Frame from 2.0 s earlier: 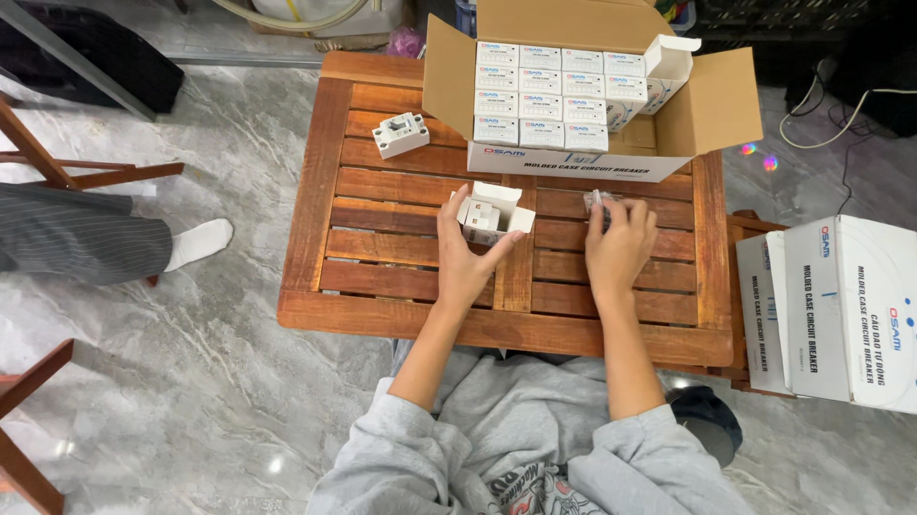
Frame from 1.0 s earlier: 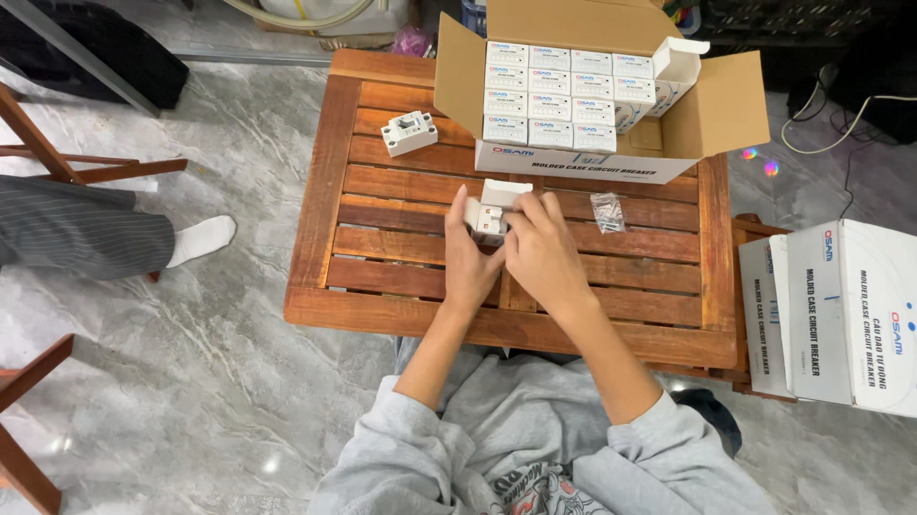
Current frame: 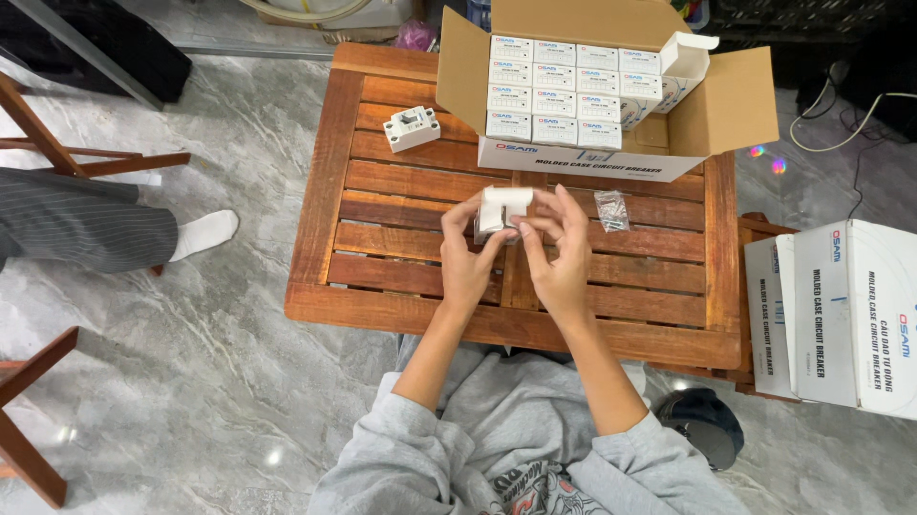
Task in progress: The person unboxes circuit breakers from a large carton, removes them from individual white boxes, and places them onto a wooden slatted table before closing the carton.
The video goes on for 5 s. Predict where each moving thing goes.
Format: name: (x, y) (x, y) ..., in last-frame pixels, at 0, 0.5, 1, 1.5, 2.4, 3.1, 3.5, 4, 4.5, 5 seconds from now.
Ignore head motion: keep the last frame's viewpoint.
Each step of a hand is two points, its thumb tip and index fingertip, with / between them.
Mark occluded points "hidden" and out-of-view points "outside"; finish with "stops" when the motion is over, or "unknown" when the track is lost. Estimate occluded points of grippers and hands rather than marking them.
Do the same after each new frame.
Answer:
small white OSAMI box: (502, 213) (501, 214) (503, 216) (505, 219) (645, 106) stops
white circuit breaker: (411, 129) (411, 129) (411, 129) (411, 129) (411, 129) (413, 122) (508, 190) (561, 178) (558, 190) (556, 200)
left hand: (515, 230)/(480, 203) (500, 224)/(492, 213) (493, 222)/(499, 214) (504, 242)/(494, 199) (583, 185)/(593, 128) (423, 149)/(377, 101) (514, 211)/(495, 186) (559, 194)/(555, 160) (568, 224)/(552, 165) (564, 226)/(563, 169)
right hand: (525, 226)/(557, 183) (514, 217)/(515, 212) (511, 231)/(512, 223) (511, 234)/(521, 207) (644, 126)/(665, 97) (530, 214)/(532, 196) (529, 200)/(529, 166) (578, 186)/(591, 146) (577, 190)/(570, 166) (573, 196)/(569, 175)

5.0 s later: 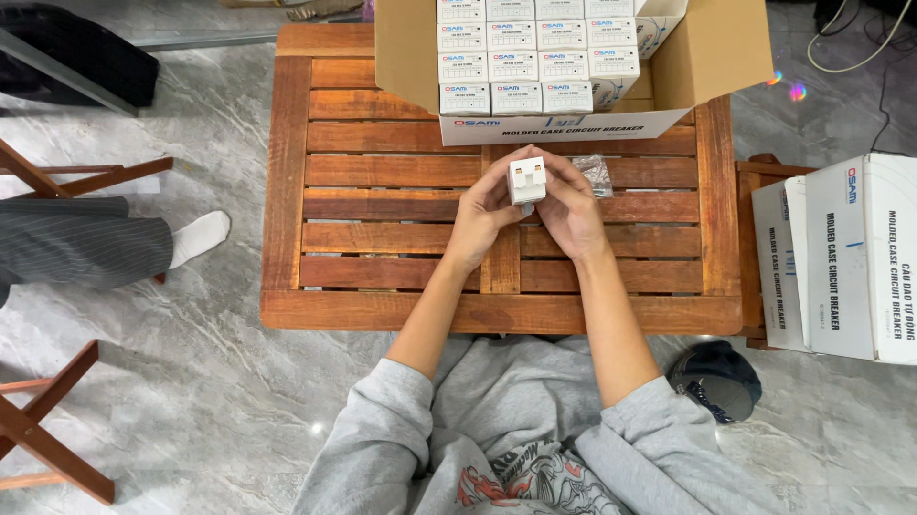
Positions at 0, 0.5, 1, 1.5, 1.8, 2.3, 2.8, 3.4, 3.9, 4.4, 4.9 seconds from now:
left hand: (536, 211)/(528, 151) (533, 212)/(528, 158) (529, 209)/(528, 160) (530, 211)/(525, 152) (538, 213)/(526, 146) (540, 215)/(524, 143) (538, 214)/(521, 143) (538, 211)/(517, 145) (535, 203)/(516, 146) (491, 164)/(511, 144) (503, 177)/(516, 155)
right hand: (545, 176)/(539, 153) (544, 180)/(537, 158) (544, 181)/(535, 164) (545, 175)/(535, 155) (548, 172)/(537, 153) (548, 171)/(536, 152) (547, 170)/(534, 151) (549, 170)/(536, 149) (547, 170)/(541, 134) (509, 197)/(526, 142) (523, 175)/(523, 163)

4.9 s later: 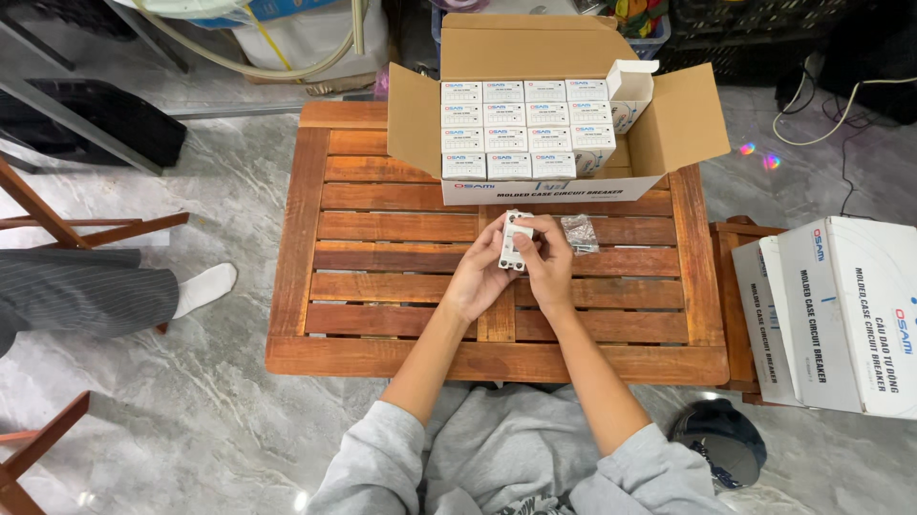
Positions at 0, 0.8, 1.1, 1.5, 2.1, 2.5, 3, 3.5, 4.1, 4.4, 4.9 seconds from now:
white circuit breaker: (516, 240) (498, 231) (497, 230) (497, 228) (498, 232) (500, 234) (494, 231) (495, 237) (482, 236) (488, 232) (489, 226)
left hand: (498, 233)/(509, 215) (479, 223)/(492, 204) (481, 225)/(493, 206) (481, 225)/(490, 203) (479, 223)/(492, 210) (480, 218)/(499, 216) (474, 214)/(498, 223) (471, 217)/(479, 231) (448, 217)/(466, 197) (462, 221)/(469, 194) (473, 221)/(482, 196)
right hand: (515, 232)/(515, 221) (499, 250)/(499, 218) (499, 247)/(497, 224) (525, 230)/(511, 208) (519, 235)/(509, 209) (518, 236)/(508, 210) (514, 241)/(507, 213) (515, 241)/(500, 219) (501, 241)/(501, 212) (510, 240)/(510, 216) (510, 241)/(513, 214)

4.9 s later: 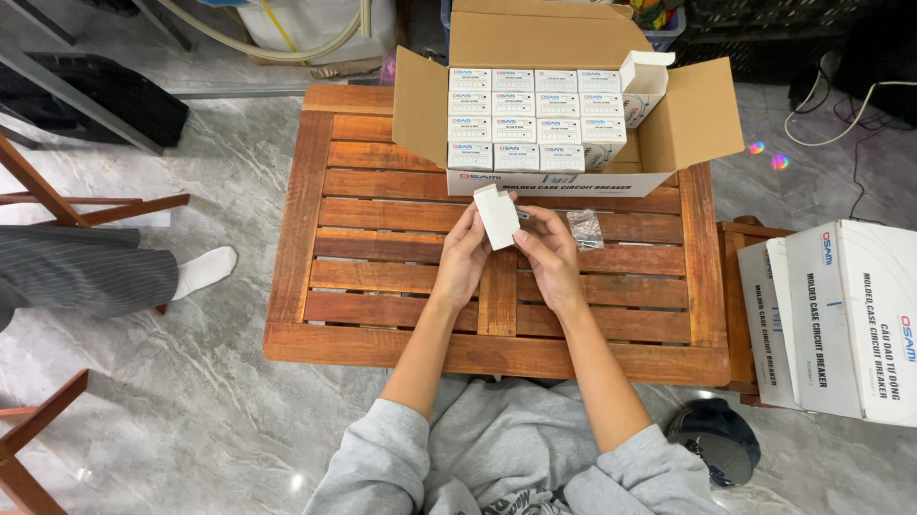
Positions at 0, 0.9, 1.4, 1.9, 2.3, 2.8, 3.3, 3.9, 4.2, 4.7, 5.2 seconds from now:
white circuit breaker: (497, 216) (496, 216) (496, 218) (501, 220) (505, 214) (510, 217) (505, 219) (509, 217) (504, 209) (498, 207) (516, 206)

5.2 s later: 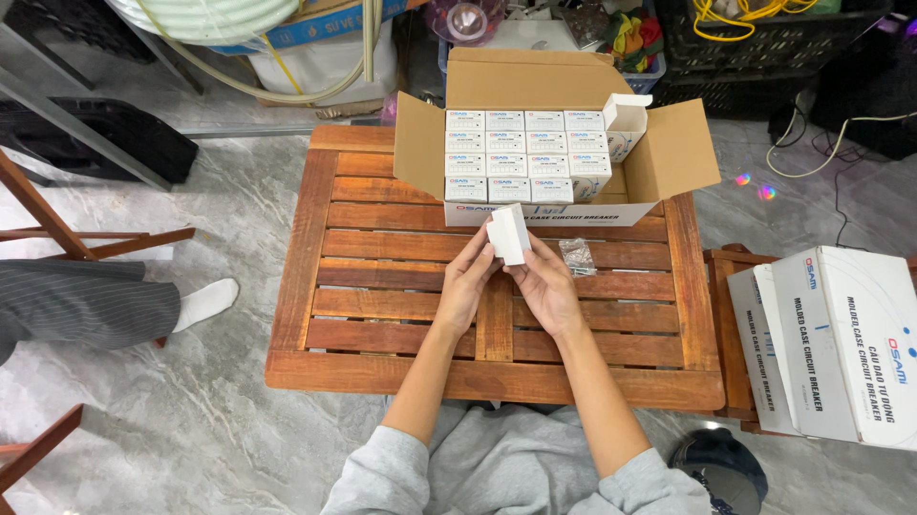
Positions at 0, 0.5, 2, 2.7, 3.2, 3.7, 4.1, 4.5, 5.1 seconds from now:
left hand: (492, 245)/(492, 218) (492, 246)/(490, 218) (514, 264)/(504, 236) (518, 269)/(502, 245) (502, 254)/(493, 255) (491, 243)/(493, 233) (494, 246)/(497, 229) (500, 250)/(495, 232) (497, 252)/(491, 226)

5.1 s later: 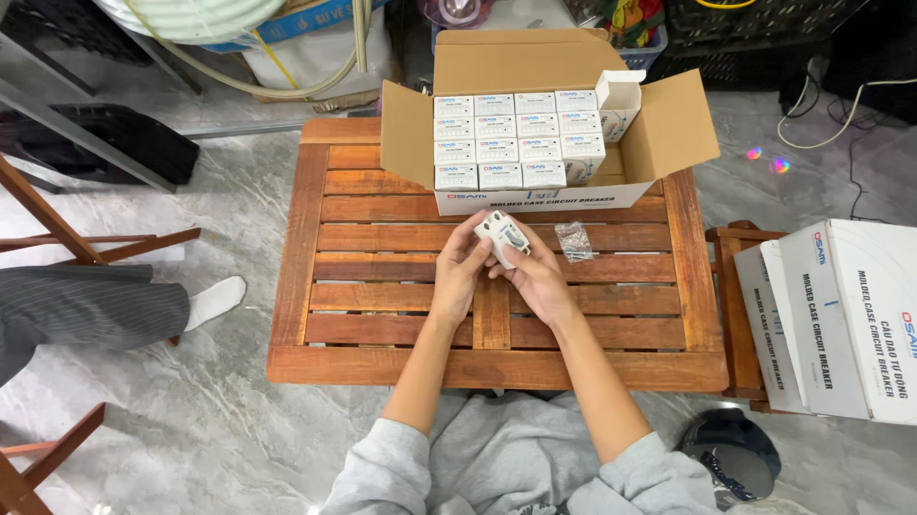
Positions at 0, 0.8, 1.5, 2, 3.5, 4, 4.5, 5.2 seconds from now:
white circuit breaker: (503, 237) (494, 250) (484, 245) (498, 240) (573, 228) (483, 241) (458, 252) (465, 265)
small white OSAMI box: (619, 104) (619, 104) (619, 104) (619, 104) (468, 253) (470, 263) stops
left hand: (488, 241)/(482, 214) (475, 234)/(489, 215) (464, 228)/(480, 207) (483, 230)/(487, 211) (502, 260)/(451, 222) (502, 278)/(455, 234) (503, 281)/(453, 240) (505, 285)/(453, 243)
right hand: (506, 246)/(500, 216) (492, 259)/(495, 229) (480, 264)/(484, 229) (487, 259)/(506, 216) (570, 233)/(591, 220) (474, 262)/(501, 233) (455, 273)/(474, 241) (497, 267)/(492, 255)

